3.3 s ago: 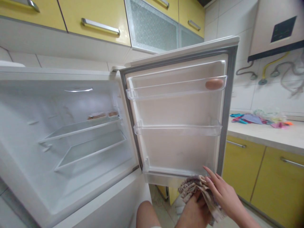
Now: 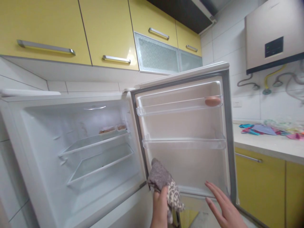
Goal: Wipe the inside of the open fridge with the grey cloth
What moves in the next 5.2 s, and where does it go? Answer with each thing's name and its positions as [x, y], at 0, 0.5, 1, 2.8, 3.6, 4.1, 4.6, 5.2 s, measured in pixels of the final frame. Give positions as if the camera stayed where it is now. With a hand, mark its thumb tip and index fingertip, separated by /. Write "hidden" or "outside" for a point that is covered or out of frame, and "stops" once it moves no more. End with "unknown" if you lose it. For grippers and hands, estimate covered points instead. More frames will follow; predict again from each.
grey patterned cloth: [164, 184] [216, 182] [225, 144] [159, 153] [230, 146] [160, 151] [199, 155] [179, 152]
left hand: [168, 186]/[166, 183] [178, 174]/[182, 165] [146, 145]/[147, 139] [151, 143]/[152, 139] [149, 146]/[151, 139] [145, 141]/[151, 139] [149, 144]/[149, 141] [151, 144]/[152, 140]
right hand: [206, 201]/[204, 186] [230, 183]/[220, 172] [203, 153]/[221, 140] [163, 143]/[157, 138] [229, 147]/[227, 141] [155, 167]/[148, 156] [195, 160]/[189, 148] [170, 160]/[169, 147]

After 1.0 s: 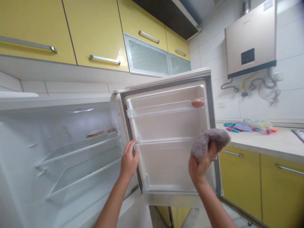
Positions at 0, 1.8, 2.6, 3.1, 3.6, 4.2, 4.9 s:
grey patterned cloth: [210, 142] [150, 156] [215, 144] [151, 154] [189, 155] [170, 153] [183, 164]
right hand: [191, 152]/[206, 140] [154, 146]/[148, 141] [213, 146]/[212, 140] [147, 171]/[139, 159] [185, 160]/[180, 149] [162, 162]/[160, 149] [190, 173]/[190, 175]

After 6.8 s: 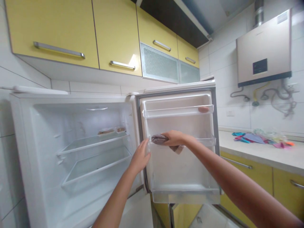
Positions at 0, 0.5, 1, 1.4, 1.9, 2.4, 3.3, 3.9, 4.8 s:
grey patterned cloth: [166, 141] [190, 137] [158, 139] [161, 140] [186, 137] [188, 137] [159, 139] [196, 138] [164, 139]
right hand: [165, 144]/[163, 141] [192, 136]/[188, 136] [160, 139]/[156, 136] [165, 141]/[160, 141] [194, 139]/[189, 139] [191, 140]/[187, 140] [158, 140]/[157, 141] [196, 139]/[193, 139] [167, 139]/[164, 138]

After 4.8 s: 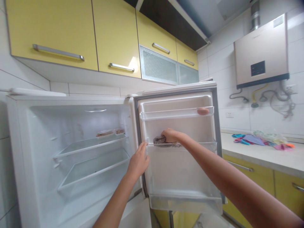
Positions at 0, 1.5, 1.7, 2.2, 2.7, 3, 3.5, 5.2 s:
grey patterned cloth: [163, 141] [166, 131] [154, 130] [179, 132] [202, 131] [195, 132] [161, 135] [140, 114]
left hand: [146, 155]/[148, 143] [143, 156]/[147, 143] [143, 157]/[145, 143] [140, 157]/[144, 144] [142, 157]/[146, 144] [143, 157]/[148, 143] [146, 158]/[148, 143] [146, 117]/[144, 111]
right hand: [166, 142]/[163, 140] [164, 135]/[161, 135] [150, 133]/[148, 133] [179, 136]/[175, 137] [196, 138]/[201, 141] [186, 140]/[188, 142] [155, 139]/[154, 141] [214, 112]/[209, 107]

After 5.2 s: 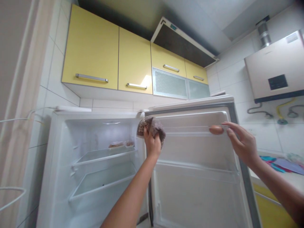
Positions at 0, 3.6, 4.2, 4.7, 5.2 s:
grey patterned cloth: [151, 129] hidden [193, 126] [169, 126] [174, 123]
right hand: [228, 131]/[222, 125] [224, 136]/[224, 124] stops

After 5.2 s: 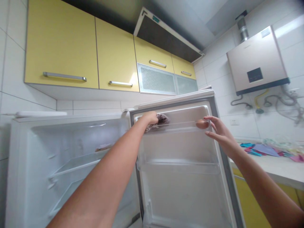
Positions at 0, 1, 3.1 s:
grey patterned cloth: [160, 121] [190, 119] [205, 139]
brown egg: [202, 124] [200, 125] [185, 127]
left hand: [160, 124]/[160, 121] [184, 124]/[188, 123] [196, 131]/[203, 128]
right hand: [205, 132]/[205, 119] [204, 133]/[201, 121] [218, 120]/[209, 115]

